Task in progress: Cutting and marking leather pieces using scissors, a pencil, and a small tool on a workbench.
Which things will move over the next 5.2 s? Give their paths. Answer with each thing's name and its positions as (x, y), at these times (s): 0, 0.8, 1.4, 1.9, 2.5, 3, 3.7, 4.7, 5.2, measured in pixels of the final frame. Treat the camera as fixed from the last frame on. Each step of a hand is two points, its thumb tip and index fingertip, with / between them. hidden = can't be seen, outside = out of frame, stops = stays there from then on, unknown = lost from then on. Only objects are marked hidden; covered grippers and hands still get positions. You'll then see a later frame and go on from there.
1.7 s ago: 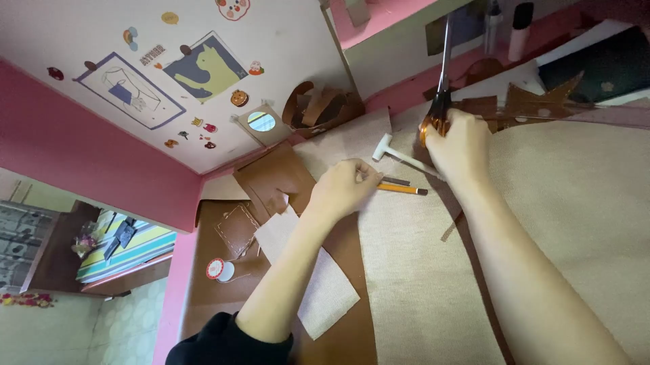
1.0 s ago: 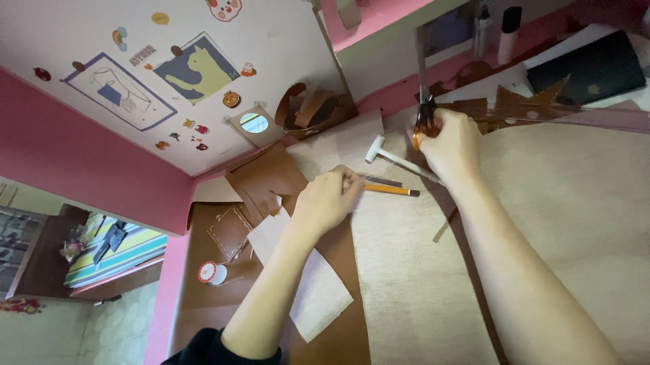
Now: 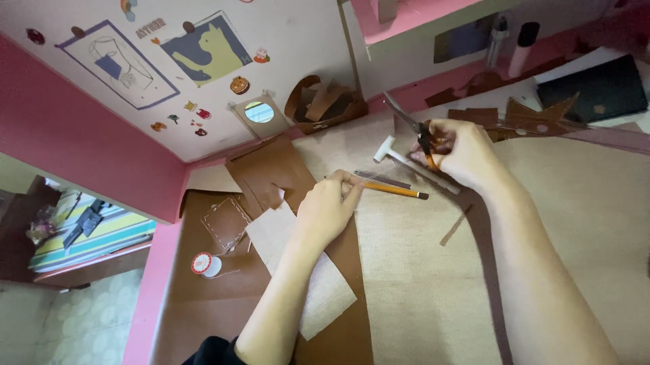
orange-handled scissors: (420, 131) (417, 136) (419, 135) (417, 146) (405, 151) (408, 149) (423, 134) (424, 244) (404, 220)
length of white thread: (378, 171) (369, 179) (359, 173) (360, 177) (368, 184) (358, 186) (343, 201) (334, 192) (330, 186)
left hand: (359, 189)/(358, 188) (353, 191)/(352, 189) (340, 187)/(341, 186) (340, 191)/(339, 191) (345, 203)/(343, 201) (333, 208)/(333, 209) (317, 210)/(328, 225) (315, 215)/(317, 222) (309, 178)/(319, 190)
right hand: (408, 159)/(421, 148) (424, 160)/(421, 146) (433, 154)/(427, 143) (433, 159)/(428, 143) (434, 160)/(431, 141) (444, 159)/(433, 139) (428, 156)/(433, 138) (419, 267)/(395, 284) (417, 239)/(418, 275)

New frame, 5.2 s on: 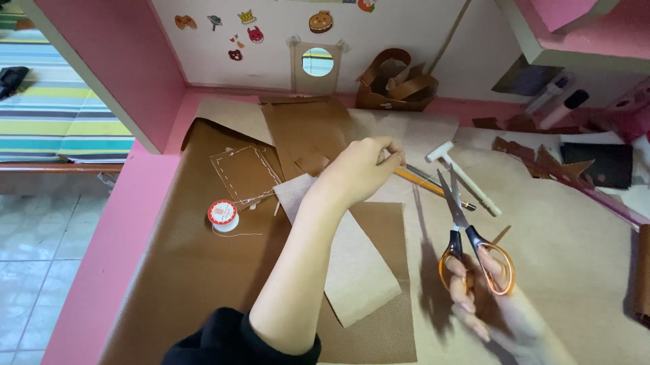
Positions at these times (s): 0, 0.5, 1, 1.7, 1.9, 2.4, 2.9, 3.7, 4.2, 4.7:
orange-handled scissors: (462, 225) (460, 224) (459, 221) (464, 215) (465, 215) (471, 213) (468, 216) (520, 204) (474, 162) (464, 165)
length of white thread: (418, 171) (416, 169) (416, 167) (421, 165) (422, 165) (421, 161) (422, 155) stops
left hand: (398, 156)/(398, 171) (395, 153)/(396, 168) (393, 155)/(396, 169) (397, 152)/(400, 167) (397, 151)/(400, 165) (395, 146)/(403, 160) (402, 138)/(407, 154) (396, 136)/(401, 152) stops
right hand: (478, 247)/(462, 279) (475, 240)/(463, 269) (472, 236)/(462, 264) (479, 233)/(470, 259) (479, 233)/(470, 259) (485, 233)/(477, 258) (485, 238)/(477, 264) (502, 244)/(496, 248) (475, 180)/(477, 161) (471, 180)/(473, 169)

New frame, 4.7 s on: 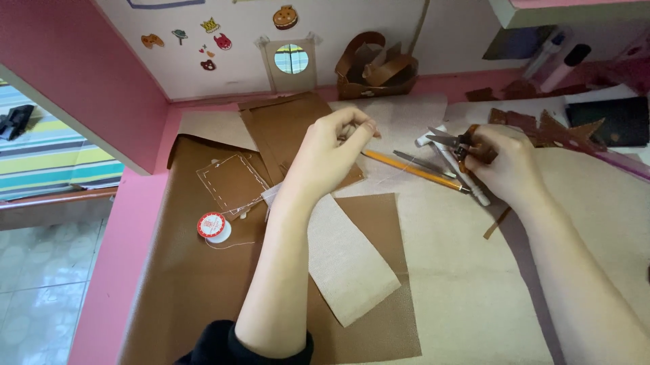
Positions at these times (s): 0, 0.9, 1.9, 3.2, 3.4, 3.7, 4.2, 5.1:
orange-handled scissors: (459, 143) (466, 149) (458, 150) (467, 166) (464, 171) (479, 151) (428, 192) (408, 191)
length of white thread: (396, 142) (369, 118) (367, 139) (350, 140) (350, 140) (350, 143) (348, 135) (360, 135)
left hand: (370, 125)/(376, 142) (337, 107)/(340, 122) (353, 122)/(353, 141) (333, 92)/(336, 114) (330, 91)/(331, 114) (323, 89)/(324, 114) (319, 88)/(329, 110) (325, 84)/(332, 107)
right hand: (468, 158)/(469, 146) (482, 163)/(485, 142) (474, 164)/(478, 141) (492, 174)/(489, 156) (485, 177)/(481, 158) (471, 168)/(475, 156) (453, 205)/(459, 250) (411, 201)/(437, 234)

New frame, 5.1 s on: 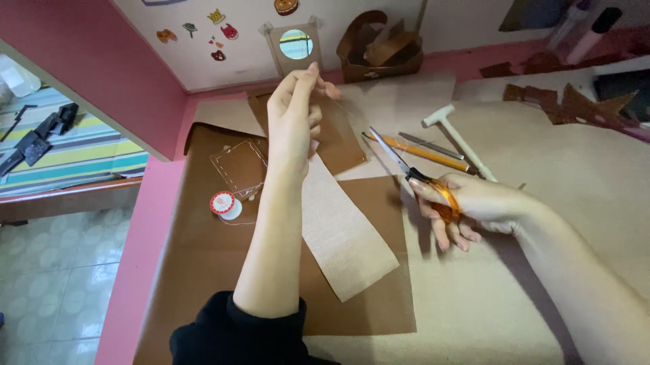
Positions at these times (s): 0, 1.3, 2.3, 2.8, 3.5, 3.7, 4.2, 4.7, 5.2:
orange-handled scissors: (411, 172) (415, 168) (422, 225) (412, 231) stops
length of white thread: (350, 115) (325, 130) (338, 134) (316, 151) (294, 167) (304, 158) (299, 157) (297, 157) (370, 147)
left hand: (314, 65)/(322, 87) (309, 64)/(314, 90) (343, 150)/(332, 133) (377, 149)/(364, 131) (386, 153)/(379, 150) (379, 143)/(377, 142) (380, 135)/(378, 133) (380, 113)/(378, 115) (394, 110)/(392, 111)
right hand: (410, 181)/(437, 215) (411, 179)/(440, 213) (455, 233)/(439, 214) (445, 238)/(431, 219) (423, 148)/(421, 140) (419, 145)/(417, 140) (401, 148)/(396, 132) (415, 131)/(412, 131) (407, 138)/(407, 135)

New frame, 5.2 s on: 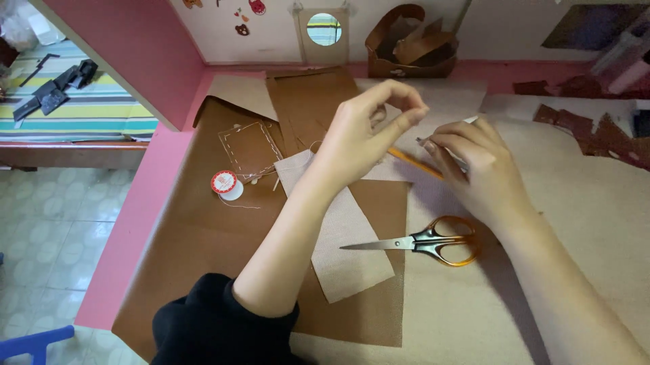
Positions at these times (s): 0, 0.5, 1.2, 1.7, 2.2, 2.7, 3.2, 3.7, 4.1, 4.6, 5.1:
length of white thread: (388, 150) (369, 147) (321, 147) (319, 148) (321, 147) (326, 144) (328, 143) (329, 141) (332, 141) (335, 142) (337, 140)
sewing needle: hidden hidden hidden (428, 133) (439, 121) (449, 118) (439, 128) (446, 121) stops
left hand: (421, 115)/(419, 115) (391, 89)/(391, 91) (429, 126)/(427, 119) (424, 131)/(423, 125) (417, 121)/(418, 115) (435, 118)/(444, 112) (434, 117)/(433, 112) (430, 122)/(429, 117) (449, 122)/(449, 114) (446, 119)/(448, 113) (446, 116)/(445, 114)
right hand: (428, 146)/(429, 143) (420, 159)/(423, 157) (427, 149)/(434, 116) (438, 138)/(427, 136) (450, 127)/(438, 125) (458, 125)/(443, 123) (445, 134)/(431, 134) (455, 124)/(441, 126) (454, 127)/(439, 127) (451, 128)/(439, 128) (449, 130)/(440, 131)

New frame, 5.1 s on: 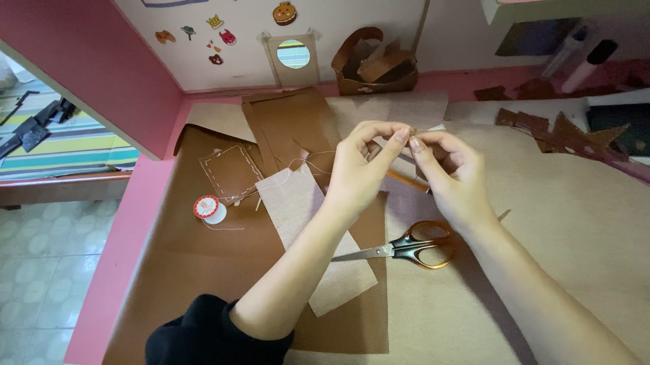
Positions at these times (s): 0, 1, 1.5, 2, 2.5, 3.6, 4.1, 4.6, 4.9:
white thread spool with red label: (209, 210) (198, 207) (198, 189) (199, 188) (211, 178) (203, 193) stops
sewing needle: (413, 133) (411, 131) (409, 130) (406, 132) (406, 131) (410, 133) (404, 134) (391, 143) (386, 157)
left hand: (407, 130)/(408, 127) (216, 208)/(209, 190) (215, 206)/(184, 160) (217, 201)/(180, 160) (223, 190)/(192, 150) (215, 203)/(209, 177) (233, 208)/(216, 153) (367, 161)/(372, 153) (385, 165)/(382, 150)
right hand: (413, 141)/(405, 143) (414, 142)/(409, 143) (414, 140)/(409, 140) (409, 142)/(407, 141) (410, 143)/(406, 140) (412, 144)/(407, 144) (406, 144)/(403, 146) (395, 148)/(391, 147) (384, 158)/(376, 154)

